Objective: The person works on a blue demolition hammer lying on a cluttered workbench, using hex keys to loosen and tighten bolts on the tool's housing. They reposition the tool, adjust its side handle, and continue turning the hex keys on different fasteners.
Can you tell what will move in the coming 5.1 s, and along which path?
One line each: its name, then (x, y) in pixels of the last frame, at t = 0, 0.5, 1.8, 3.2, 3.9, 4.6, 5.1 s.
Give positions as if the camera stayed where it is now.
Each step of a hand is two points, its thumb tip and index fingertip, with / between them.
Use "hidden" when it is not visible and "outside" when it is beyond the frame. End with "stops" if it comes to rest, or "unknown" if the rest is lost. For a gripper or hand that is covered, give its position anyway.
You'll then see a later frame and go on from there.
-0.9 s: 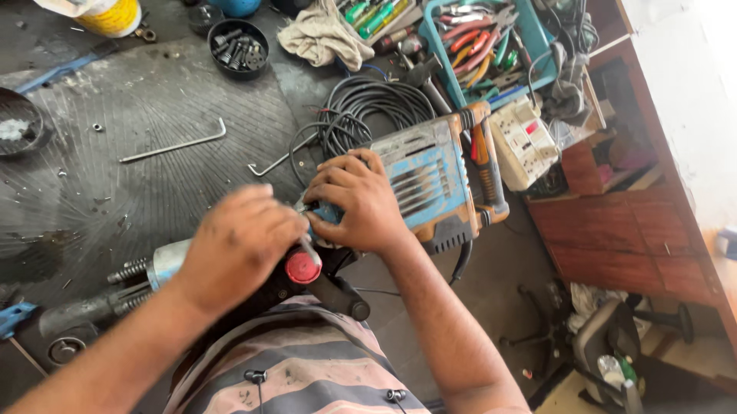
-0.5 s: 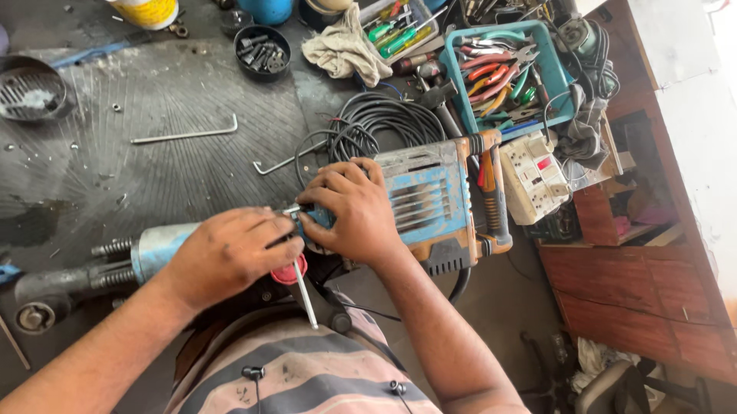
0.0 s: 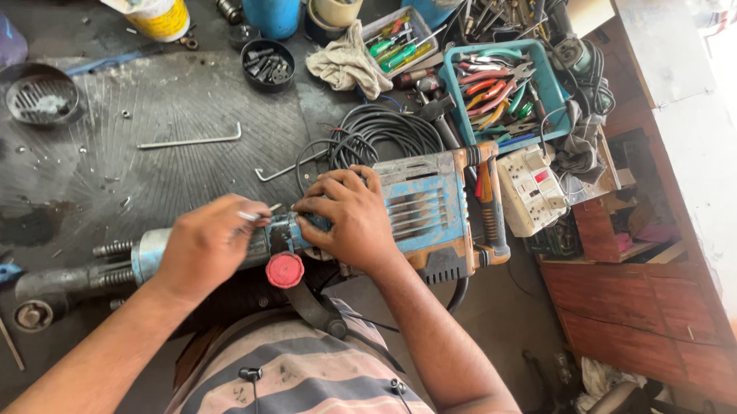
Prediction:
long silver hex key: (253, 215) (260, 160) (257, 157) (260, 156) (302, 272) (246, 178) (264, 157)
left hand: (256, 227)/(267, 212) (282, 199)/(279, 186) (287, 212)/(278, 195) (287, 210)/(281, 194) (292, 257)/(298, 250) (260, 223)/(268, 212) (283, 202)/(287, 196)

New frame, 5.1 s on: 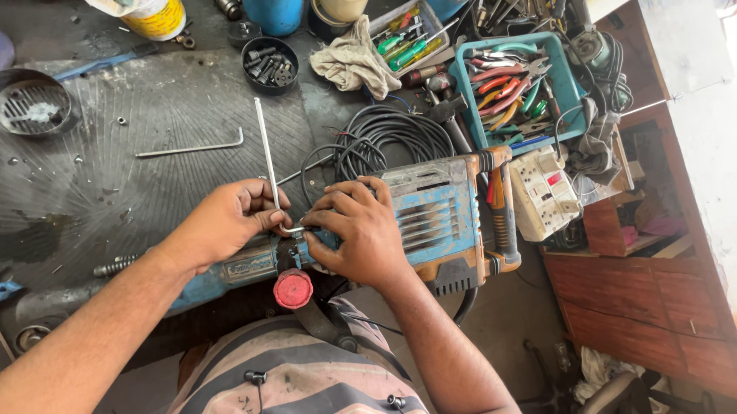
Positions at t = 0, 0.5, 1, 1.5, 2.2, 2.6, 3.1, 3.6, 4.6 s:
long silver hex key: (268, 164) (273, 172) (273, 173) (301, 273) (266, 174) (264, 165) (277, 242) (302, 296) (272, 177)
left hand: (289, 212)/(293, 204) (294, 209)/(297, 204) (292, 210)/(293, 203) (281, 247)/(292, 242) (284, 226)/(285, 218) (285, 218)/(284, 211) (282, 239)/(285, 230) (282, 272)/(297, 258) (290, 200)/(292, 198)

